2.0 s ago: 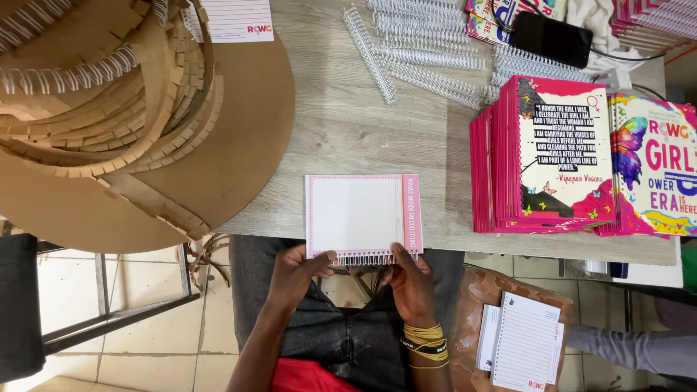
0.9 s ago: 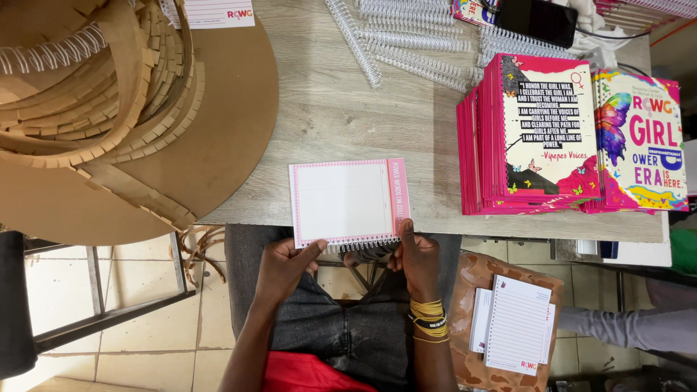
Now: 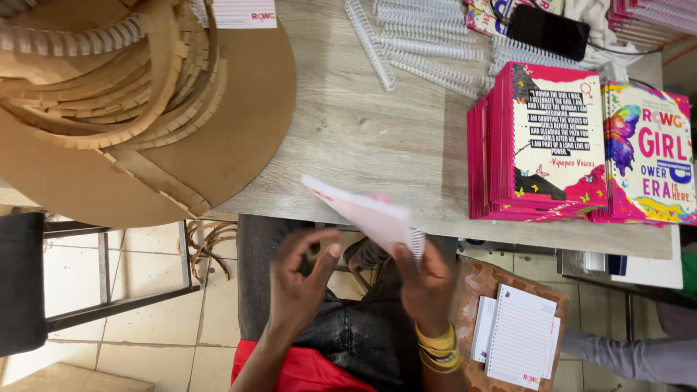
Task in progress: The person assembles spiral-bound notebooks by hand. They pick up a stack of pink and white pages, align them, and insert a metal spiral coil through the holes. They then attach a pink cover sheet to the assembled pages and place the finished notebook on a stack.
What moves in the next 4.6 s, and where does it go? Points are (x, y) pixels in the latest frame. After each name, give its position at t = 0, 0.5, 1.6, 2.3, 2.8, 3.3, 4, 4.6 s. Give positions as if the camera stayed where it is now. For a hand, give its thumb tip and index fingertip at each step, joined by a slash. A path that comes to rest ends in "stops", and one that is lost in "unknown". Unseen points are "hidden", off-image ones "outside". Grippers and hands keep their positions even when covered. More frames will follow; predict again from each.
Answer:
pink and white page stack with spiral coil: (362, 213) (368, 237) (357, 175) stops
butterfly Girl Power cover: (650, 152) (650, 152) (650, 152) (656, 158) (638, 184) (587, 195) (571, 194) (439, 182)
pink cover with quote: (559, 135) (559, 135) (559, 135) (559, 135) (544, 136) (465, 133) (516, 176) (433, 196)
left hand: (338, 254)/(339, 241) (323, 251)/(338, 230) (338, 250)/(339, 245) (465, 264)/(469, 259) (502, 210)/(526, 197) (392, 188)/(414, 183) (469, 233)/(480, 227) (383, 188)/(390, 177)
right hand: (404, 255)/(404, 238) (422, 243)/(413, 238) (544, 233)/(537, 224) (629, 230)/(633, 220) (606, 246)/(609, 242) (531, 255)/(546, 248) (561, 260)/(565, 249) (432, 225)/(442, 197)

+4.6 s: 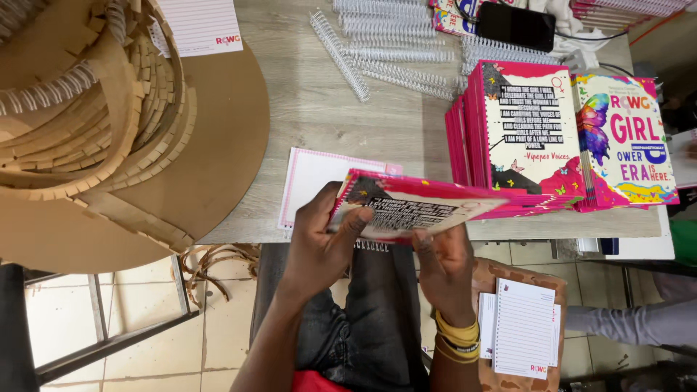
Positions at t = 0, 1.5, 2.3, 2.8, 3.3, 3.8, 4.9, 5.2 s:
pink and white page stack with spiral coil: (327, 185) (332, 212) (352, 214) (300, 211) (305, 213) (306, 211) (310, 215) (291, 217)
butterfly Girl Power cover: (423, 196) (397, 166) (470, 179) hidden hidden hidden hidden hidden
pink cover with quote: (419, 207) (396, 178) (475, 189) (433, 193) (410, 213) (401, 216) (393, 218) (369, 217)
left hand: (366, 210)/(372, 198) (285, 248)/(280, 251) (334, 257)/(340, 265) (342, 262)/(350, 262) (347, 260)/(356, 265) (350, 259)/(358, 258) (348, 266)/(351, 262) (317, 287)/(322, 241)
right hand: (422, 236)/(428, 207) (395, 214)/(397, 207) (457, 232)/(468, 201) (457, 234)/(454, 223) (433, 248)/(427, 243) (427, 242)/(422, 258) (413, 253)/(406, 257) (386, 260)/(372, 258)

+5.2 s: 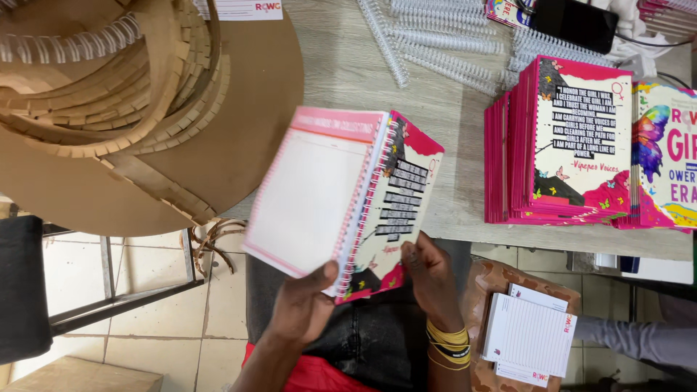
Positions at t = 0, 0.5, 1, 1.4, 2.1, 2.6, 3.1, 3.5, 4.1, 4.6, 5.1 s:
pink and white page stack with spiral coil: (318, 198) (369, 196) (423, 214) (578, 300) (678, 255) stops
pink and white punched page stack: (530, 335) (530, 335) (530, 335) (530, 335) (530, 335) (535, 334) (537, 334) (593, 324) (427, 291) (381, 253) (434, 182)
left hand: (338, 273)/(344, 226) (368, 271)/(359, 257) (308, 260)/(312, 284) (348, 246)/(349, 257) (348, 243)/(358, 244) (351, 245)/(358, 247) (350, 246)/(360, 248) (417, 290)/(407, 267) (393, 305)/(377, 256) (358, 257)/(358, 239) (394, 200)/(381, 180)
right hand: (407, 253)/(391, 248) (372, 284)/(361, 280) (424, 273)/(431, 264) (584, 336)/(571, 302) (677, 278)/(671, 272) (493, 309)/(532, 307) (511, 317)/(514, 323) (662, 391)/outside (511, 321)/(506, 329) (402, 262)/(402, 235) (444, 212)/(454, 182)

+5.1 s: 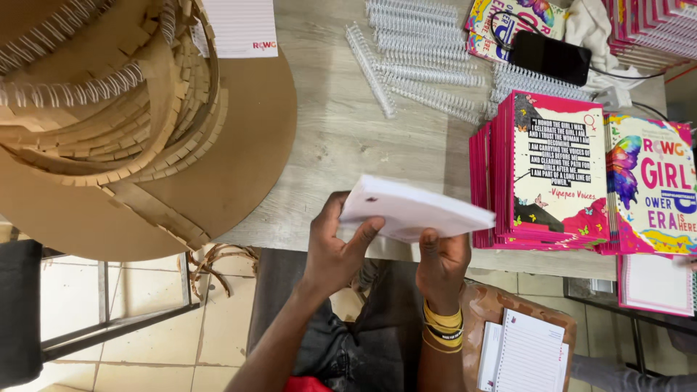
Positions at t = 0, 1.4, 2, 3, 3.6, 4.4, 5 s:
pink and white punched page stack: (414, 211) (375, 249) (405, 232) (393, 181) (378, 193) (348, 224) (330, 230)
left hand: (380, 226)/(369, 207) (351, 282)/(379, 261) (333, 218)/(336, 205) (358, 188)/(361, 174) (350, 202)/(351, 189) (333, 216)/(330, 228) (319, 263)/(325, 263)
right hand: (431, 236)/(441, 207) (414, 242)/(409, 224) (445, 234)/(444, 217) (445, 224)/(451, 211) (437, 228)/(445, 218) (429, 226)/(420, 232) (423, 127)/(418, 120)

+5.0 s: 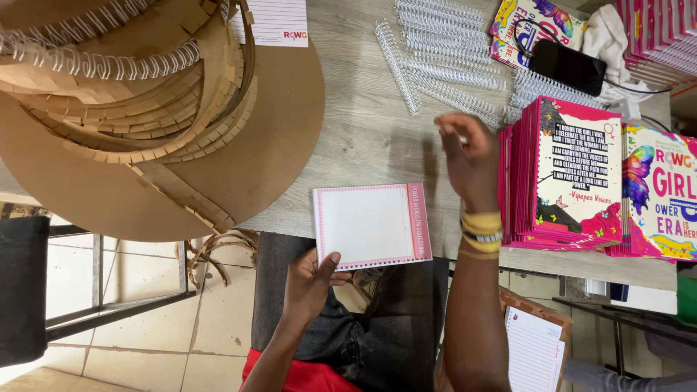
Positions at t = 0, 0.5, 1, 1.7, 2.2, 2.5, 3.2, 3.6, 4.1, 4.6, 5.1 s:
white spiral coil: (401, 66) (381, 64) (434, 13) (354, 100) (404, 106) (470, 243) (389, 289) (380, 289) (392, 274) (389, 269) (391, 267)
white spiral coil: (394, 70) (369, 71) (428, 17) (361, 100) stops
left hand: (339, 259)/(342, 259) (340, 260)/(346, 258) (339, 260)/(345, 258) (341, 258)/(346, 259) (341, 261)/(347, 261) (343, 260)/(351, 259) (344, 259)/(353, 258) (344, 261)/(352, 264) (350, 273)/(355, 259) (352, 269)/(352, 259) (351, 275)/(350, 275)
right hand: (449, 132)/(444, 124) (367, 98)/(408, 80) (432, 58)/(433, 31) (402, 116)/(391, 90) (414, 108)/(405, 104) (419, 239)/(422, 230) (350, 290)/(351, 273) (354, 277)/(352, 275) (371, 288)/(383, 311) (362, 269)/(360, 279) (361, 266)/(358, 277)

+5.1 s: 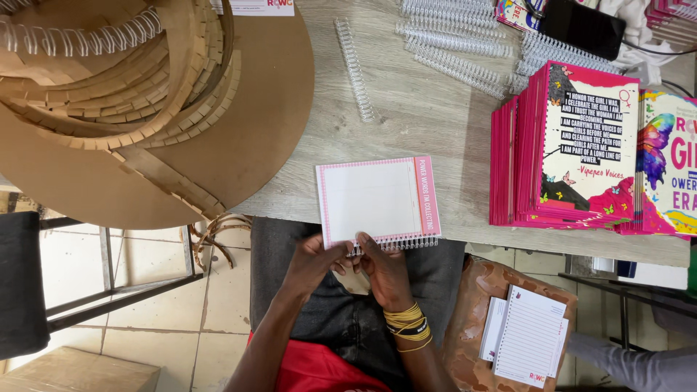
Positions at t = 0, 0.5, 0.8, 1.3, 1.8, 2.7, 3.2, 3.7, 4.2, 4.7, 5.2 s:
pink and white punched page stack: (378, 201) (378, 196) (381, 198) (371, 200) (370, 201) (368, 200) (370, 201) (393, 220) (378, 219) (378, 218) (378, 213)
white spiral coil: (389, 245) (390, 241) (391, 241) (373, 246) (372, 245) (372, 243) (376, 245) (446, 268) (399, 258) (402, 254) (395, 255)
left hand: (349, 254)/(349, 253) (354, 247)/(351, 254) (355, 249)/(351, 254) (341, 240)/(334, 252) (338, 240)/(334, 250) (345, 252)/(343, 251) (351, 249)/(346, 250) (373, 350)/(394, 320) (349, 265)/(349, 272) (355, 257)/(357, 265) (350, 258)/(350, 261)
right hand: (359, 244)/(356, 255) (366, 245)/(364, 267) (385, 241)/(385, 264) (431, 237)/(420, 247) (414, 251)/(406, 240) (427, 237)/(407, 268) (410, 239)/(393, 273) (425, 266)/(435, 244) (396, 254)/(399, 273) (389, 267)/(386, 268) (382, 268)/(381, 279)

